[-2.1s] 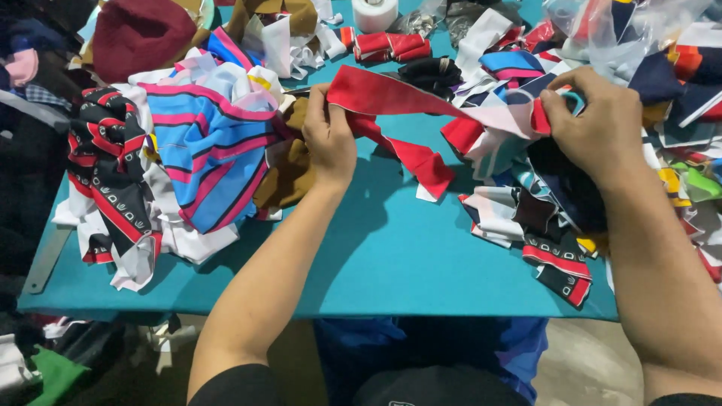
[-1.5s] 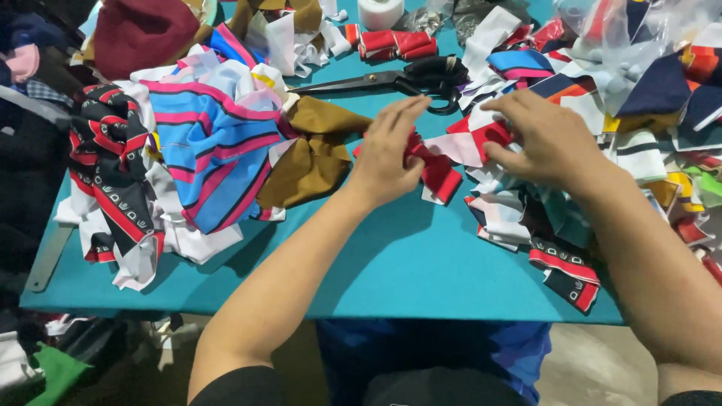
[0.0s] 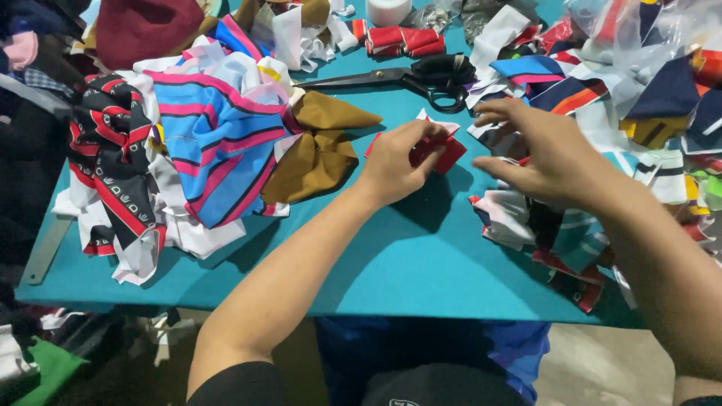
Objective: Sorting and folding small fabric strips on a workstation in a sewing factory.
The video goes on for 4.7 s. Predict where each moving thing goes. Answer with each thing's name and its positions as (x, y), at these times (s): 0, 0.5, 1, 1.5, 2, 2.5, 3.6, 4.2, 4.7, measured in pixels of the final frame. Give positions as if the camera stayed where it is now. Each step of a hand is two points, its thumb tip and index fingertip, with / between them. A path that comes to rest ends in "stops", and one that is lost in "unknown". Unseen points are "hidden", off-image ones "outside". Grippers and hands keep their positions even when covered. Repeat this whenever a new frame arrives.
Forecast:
red fabric strip with white edge: (438, 151) (471, 141) (448, 144) (474, 137) (474, 149) (478, 151) (460, 118) (430, 100) (408, 133)
red and white fabric scrap: (576, 170) (592, 167) stops
left hand: (442, 155)/(442, 133) (452, 169)/(445, 146) (449, 143)/(426, 154) (468, 118)/(497, 104) (464, 109)/(461, 92) (488, 120)/(493, 119) (451, 66)/(453, 57) (375, 25)/(378, 17) (318, 46)/(318, 67)
right hand: (478, 170)/(475, 111) (521, 113)/(512, 102) (473, 150)/(479, 129) (469, 145)/(468, 131) (486, 131)/(478, 123) (483, 138)/(474, 126) (471, 167)/(455, 166) (467, 179)/(453, 156) (476, 182)/(466, 163)

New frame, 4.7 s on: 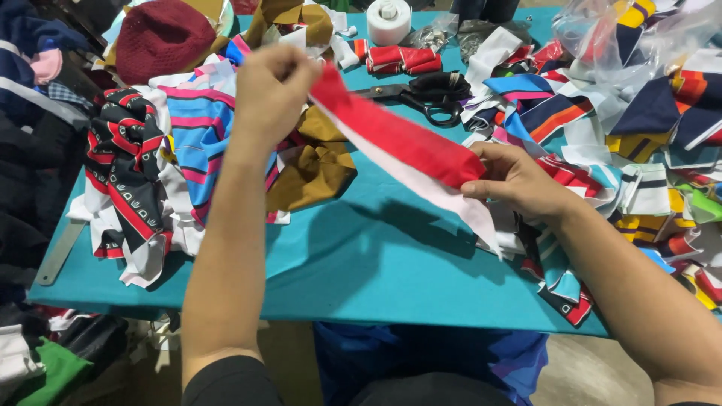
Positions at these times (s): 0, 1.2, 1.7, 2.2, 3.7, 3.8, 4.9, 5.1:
red fabric strip with white edge: (400, 144) (413, 199) (418, 178) (423, 181) (422, 180) (424, 178) (413, 171) (415, 182)
left hand: (317, 63)/(317, 82) (416, 182)/(417, 185) (441, 187)/(443, 154) (422, 174)/(429, 173) (438, 166)/(442, 161) (425, 159)/(429, 156) (433, 163)/(429, 142) (437, 165)/(440, 158)
right hand: (466, 191)/(457, 173) (457, 219)/(452, 207) (460, 187)/(446, 179) (465, 179)/(456, 162) (458, 171)/(454, 154) (462, 164)/(457, 152) (477, 144)/(481, 113) (464, 151)/(460, 144)

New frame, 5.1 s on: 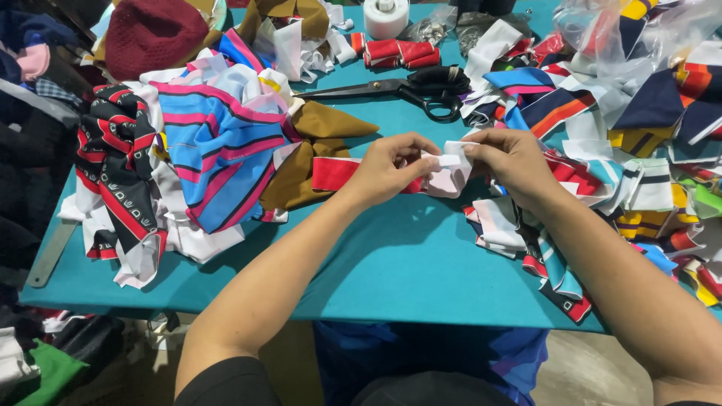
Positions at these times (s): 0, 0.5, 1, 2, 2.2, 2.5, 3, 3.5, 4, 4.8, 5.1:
red fabric strip with white edge: (415, 178) (418, 177) (420, 183) (421, 185) (421, 183) (421, 186) (418, 181) (417, 184) (424, 183) (478, 155) (477, 152)
left hand: (438, 161)/(441, 153) (437, 168)/(442, 161) (436, 159)/(443, 154) (441, 150)/(421, 154) (446, 147)/(427, 129) (442, 152)/(441, 155) (429, 148)/(433, 153) (427, 146)/(431, 159) (434, 154)/(438, 143) (384, 148)/(391, 150) (345, 196)/(364, 163)
right hand: (465, 147)/(460, 139) (465, 156)/(471, 109) (467, 149)/(460, 123) (442, 169)/(442, 164) (445, 162)/(442, 161) (445, 160)/(440, 165) (483, 150)/(460, 129) (485, 160)/(457, 147) (452, 160)/(457, 161) (586, 116)/(584, 123) (635, 100)/(639, 102)

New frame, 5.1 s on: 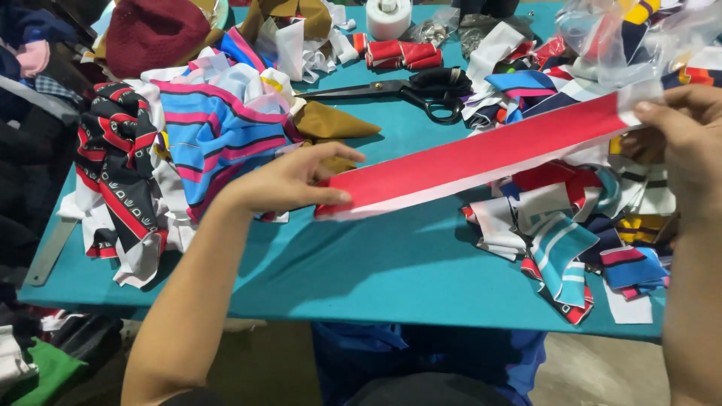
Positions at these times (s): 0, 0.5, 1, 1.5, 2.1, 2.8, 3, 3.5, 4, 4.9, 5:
red fabric strip with white edge: (479, 155) (464, 167) (458, 169) (472, 181) (477, 178) (477, 181) (446, 188) (385, 201) (400, 192) stops
left hand: (348, 197)/(366, 165) (319, 196)/(314, 205) (326, 192)/(311, 180) (342, 208)/(337, 190) (413, 209)/(419, 191) (403, 185)/(399, 173) (381, 183)/(371, 170) (342, 175)/(363, 169) (347, 166)/(359, 169) (347, 186)/(355, 182) (350, 187)/(357, 178)
right hand: (637, 105)/(641, 106) (609, 127)/(617, 128) (596, 130)/(597, 133) (595, 135)/(597, 134) (595, 133)/(595, 130) (558, 120)/(558, 116) (498, 131)/(493, 129) (379, 173)/(378, 176) (350, 197)/(351, 208) (456, 179)/(453, 169) (461, 169)/(463, 165)

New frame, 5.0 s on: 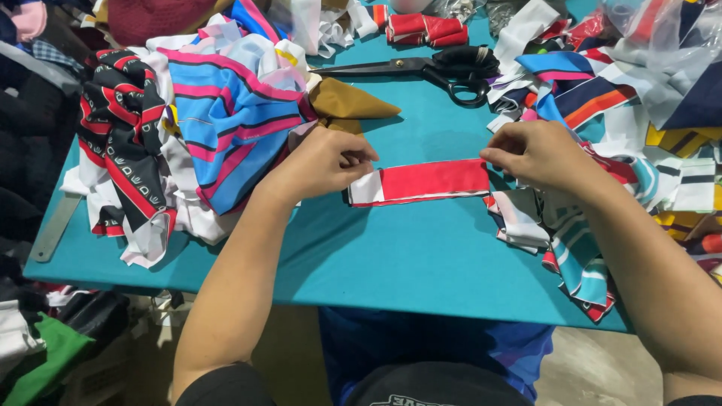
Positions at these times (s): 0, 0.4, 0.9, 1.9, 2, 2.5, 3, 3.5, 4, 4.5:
red fabric strip with white edge: (420, 183) (420, 183) (420, 183) (468, 167) (470, 168) (465, 172) (434, 193) (441, 192) (442, 161) (448, 173)
left hand: (368, 171)/(376, 162) (370, 178)/(378, 166) (368, 178)/(372, 167) (403, 190)/(413, 184) (416, 198)/(426, 182) (426, 182)/(428, 177) (420, 166)/(423, 163) (429, 181)/(434, 162) (433, 167)/(433, 164) (434, 175)/(435, 172)
right hand: (484, 156)/(486, 152) (475, 165)/(475, 160) (476, 166)/(478, 165) (521, 127)/(522, 121) (523, 127)/(523, 119) (498, 134)/(502, 116) (430, 194)/(420, 184) (463, 177)/(464, 167) (466, 161)/(469, 143) (466, 177)/(457, 165)

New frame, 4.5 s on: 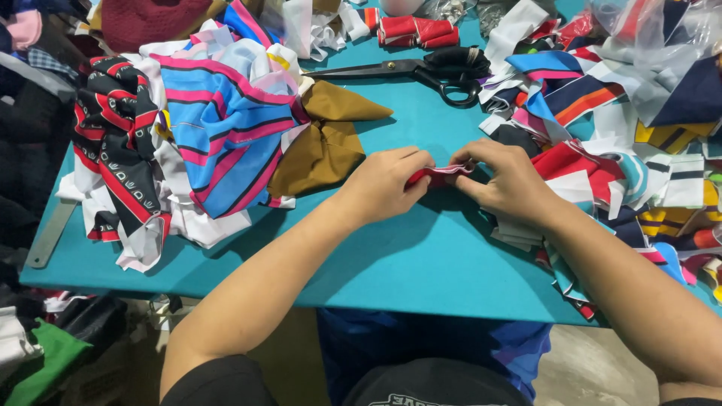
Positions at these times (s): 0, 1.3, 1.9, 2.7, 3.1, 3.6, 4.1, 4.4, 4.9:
red fabric strip with white edge: (440, 174) (443, 171) (461, 171) (466, 168) (461, 171) (462, 175) (458, 167) (464, 179) (450, 166)
left hand: (426, 176)/(427, 173) (423, 169)/(423, 167) (467, 179)/(458, 156) (468, 168)/(474, 171) (459, 164)/(467, 168) (461, 166)/(472, 152) (458, 158)/(464, 138) (466, 169)/(474, 153) (454, 146)/(461, 136)
right hand: (458, 177)/(449, 166) (465, 171)/(457, 157) (465, 148)/(466, 137) (467, 138)/(467, 133) (467, 142)/(465, 132) (474, 142)/(461, 120) (495, 127)/(485, 102) (487, 135)/(468, 104) (476, 133)/(476, 109)

